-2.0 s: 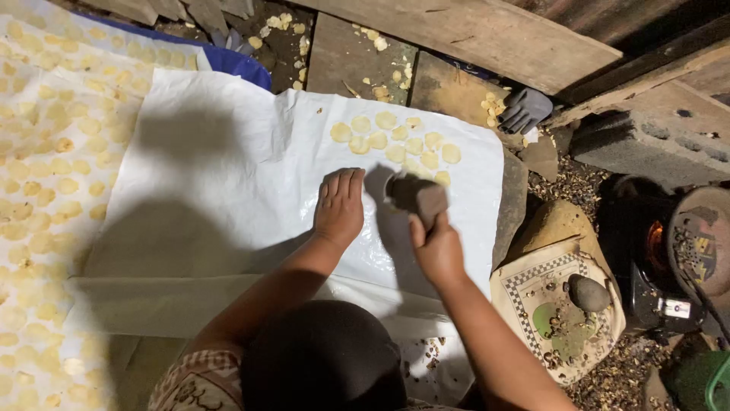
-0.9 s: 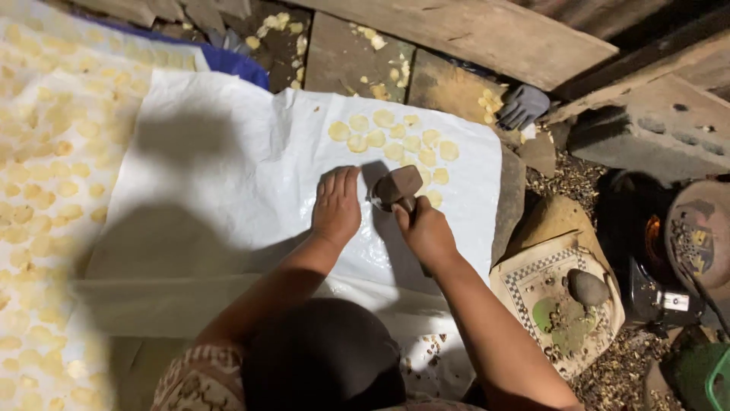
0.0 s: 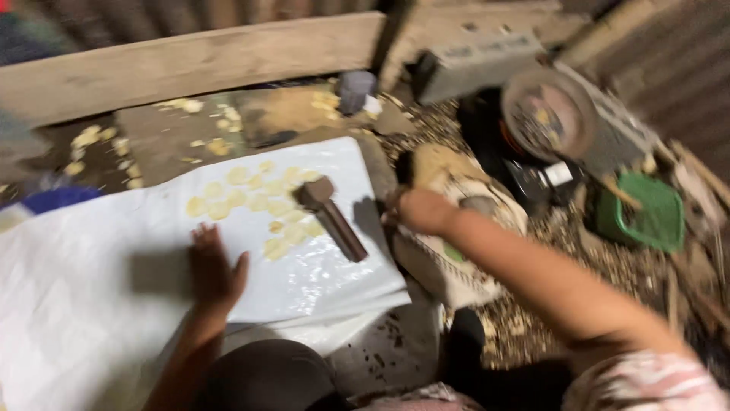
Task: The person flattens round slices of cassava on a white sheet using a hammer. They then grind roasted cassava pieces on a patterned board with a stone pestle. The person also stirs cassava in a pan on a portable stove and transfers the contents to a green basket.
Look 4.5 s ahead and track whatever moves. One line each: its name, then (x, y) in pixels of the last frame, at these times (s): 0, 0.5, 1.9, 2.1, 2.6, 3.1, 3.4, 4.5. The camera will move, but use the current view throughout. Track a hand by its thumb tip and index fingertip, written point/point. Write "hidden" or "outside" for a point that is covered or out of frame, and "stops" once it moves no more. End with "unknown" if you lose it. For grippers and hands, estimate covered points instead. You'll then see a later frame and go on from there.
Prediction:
round grey stone pestle: (478, 207) (478, 207) (478, 207) (478, 207) (478, 207) (478, 207) (479, 213) (484, 239)
perforated metal skimmer with wooden handle: (565, 158) (565, 158) (587, 141) (583, 150) (603, 160) stops
left hand: (248, 257)/(215, 227) (197, 324)/(186, 258) (295, 298)/(306, 287) (289, 299)/(301, 289) unknown
right hand: (387, 220)/(402, 220) (449, 242)/(454, 211) (604, 181)/(598, 176) (601, 187)/(594, 183) (528, 129)/(540, 122) (540, 119)/(538, 124) (494, 187)/(491, 177) (493, 249)/(492, 229)

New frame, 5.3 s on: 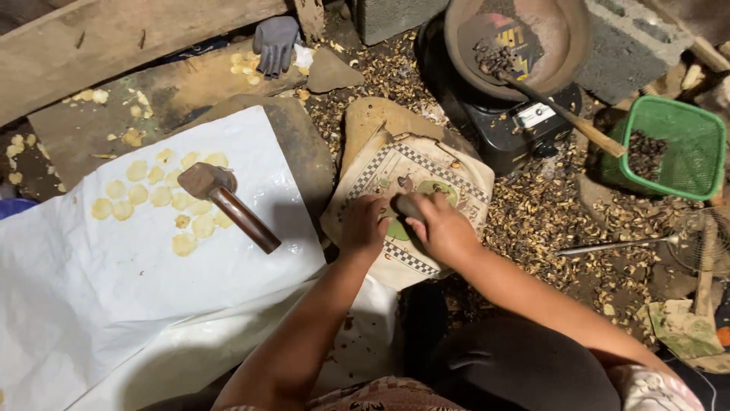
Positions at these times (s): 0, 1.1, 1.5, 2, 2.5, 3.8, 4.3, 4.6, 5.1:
round grey stone pestle: (409, 207) (392, 207) (403, 194) (427, 184) (432, 180) stops
handful of pale shelled kernels: hidden hidden hidden (407, 220) (407, 220) (395, 219) (401, 227) (380, 226) (16, 279)
left hand: (391, 219)/(387, 204) (400, 247)/(371, 196) (399, 247)/(380, 196) (401, 248)/(379, 197) (401, 246)/(379, 194) (387, 213)/(397, 210) (400, 215)/(408, 206) (387, 200)/(396, 205) (20, 245)/(38, 228)
right hand: (410, 223)/(412, 200) (397, 220)/(395, 195) (405, 207)/(410, 186) (434, 202)/(426, 181) (423, 227)/(424, 218) (416, 218)/(414, 213) (427, 209)/(423, 202) (429, 219)/(426, 214) (274, 209)/(272, 195)

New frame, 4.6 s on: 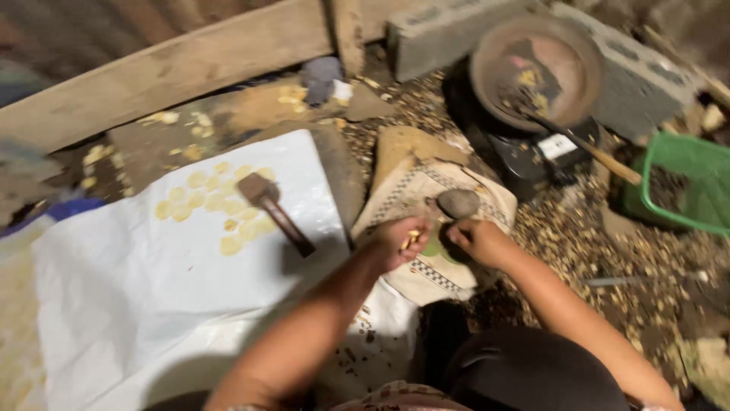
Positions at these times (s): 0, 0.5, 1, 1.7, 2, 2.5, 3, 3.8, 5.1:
hammer with brown handle: (271, 207) (271, 207) (251, 192) (200, 229) (183, 219) (176, 216) (190, 222) (186, 220) (176, 222)
handful of pale shelled kernels: (411, 239) (109, 257) hidden hidden hidden hidden hidden hidden hidden
left hand: (417, 216)/(425, 221) (113, 231)/(127, 219) (194, 240)/(195, 231) (172, 246)/(172, 243) (167, 246)/(164, 247) (159, 246)/(157, 248) (155, 253)/(158, 245) (163, 255)/(147, 244) (154, 260)/(154, 252)
right hand: (455, 237)/(452, 232) (319, 216)/(317, 205) (241, 207)/(265, 198) (201, 245)/(223, 234) (177, 234)/(203, 221) (172, 239)/(198, 225) (186, 237)/(211, 224) (182, 234)/(206, 219) (173, 234)/(195, 221)

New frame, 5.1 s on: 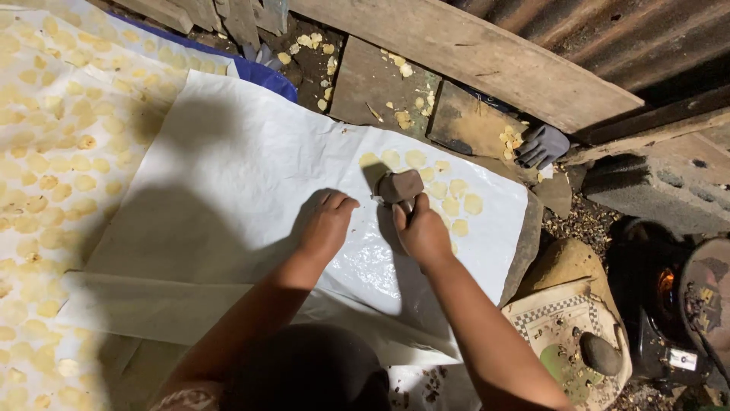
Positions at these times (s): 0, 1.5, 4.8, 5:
hammer with brown handle: (404, 198) (383, 194) (450, 273) (450, 273)
perforated metal skimmer with wooden handle: (705, 325) hidden outside outside
left hand: (350, 211)/(359, 205) (335, 204)/(344, 181) unknown
right hand: (396, 208)/(414, 207) (378, 209)/(396, 206) outside outside

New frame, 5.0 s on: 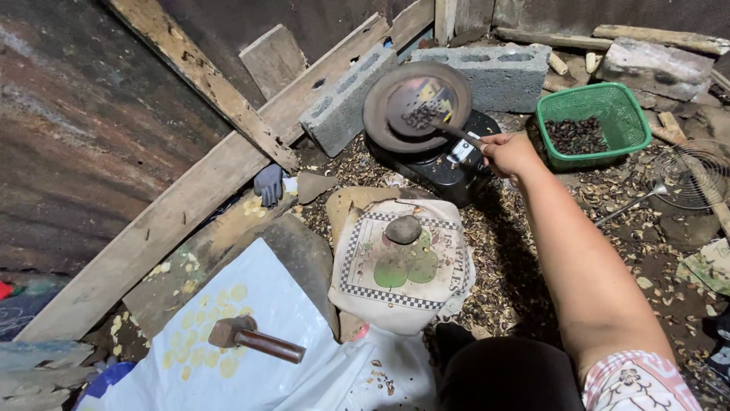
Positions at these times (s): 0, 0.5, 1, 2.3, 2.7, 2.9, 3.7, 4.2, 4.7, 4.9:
perforated metal skimmer with wooden handle: (445, 127) (440, 125) (425, 131) (518, 112) (605, 131) (600, 132) (569, 150) (557, 152) stops
green plastic basket: (592, 123) (592, 123) (592, 123) (592, 123) (592, 123) (587, 120) (559, 126) (553, 123) stops
right hand: (483, 149)/(481, 142) (488, 150)/(487, 141) (477, 160)/(472, 154) (577, 186)/(574, 162) (625, 162)/(631, 172) (623, 155)/(631, 163) (618, 176)/(621, 184) (602, 175)/(599, 183) (603, 189)/(603, 182) (597, 194)/(600, 187)

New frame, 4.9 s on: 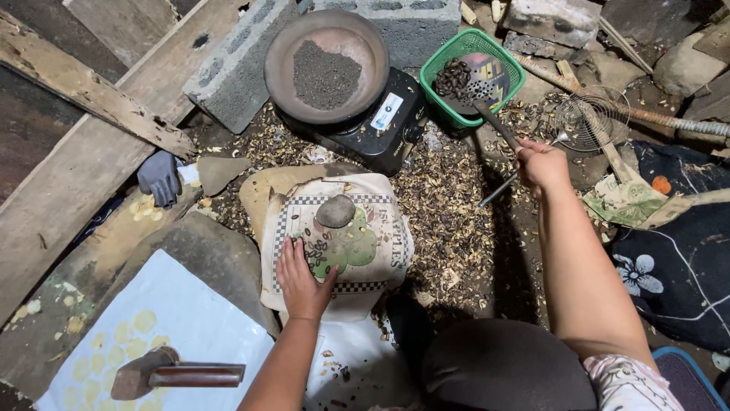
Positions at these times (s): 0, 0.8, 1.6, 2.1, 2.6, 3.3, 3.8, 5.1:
round grey stone pestle: (334, 211) (334, 211) (334, 211) (334, 211) (334, 211) (325, 222) (371, 230) (352, 243)
perforated metal skimmer with wooden handle: (485, 111) (504, 101) (374, 51) (346, 64) (364, 69) (326, 104) stops
left hand: (339, 269)/(300, 240) (339, 267)/(300, 241) (338, 266)/(303, 242) (337, 268)/(305, 242) (322, 265)/(297, 241) (298, 268)/(300, 260) (337, 245)/(330, 243) (338, 276)/(299, 249)
right hand: (519, 151)/(520, 144) (536, 148)/(539, 139) (418, 104)/(413, 88) (400, 119)/(394, 100) (403, 118)/(397, 103) (331, 240)/(310, 221) (370, 247)/(363, 221) (351, 258)/(346, 240)

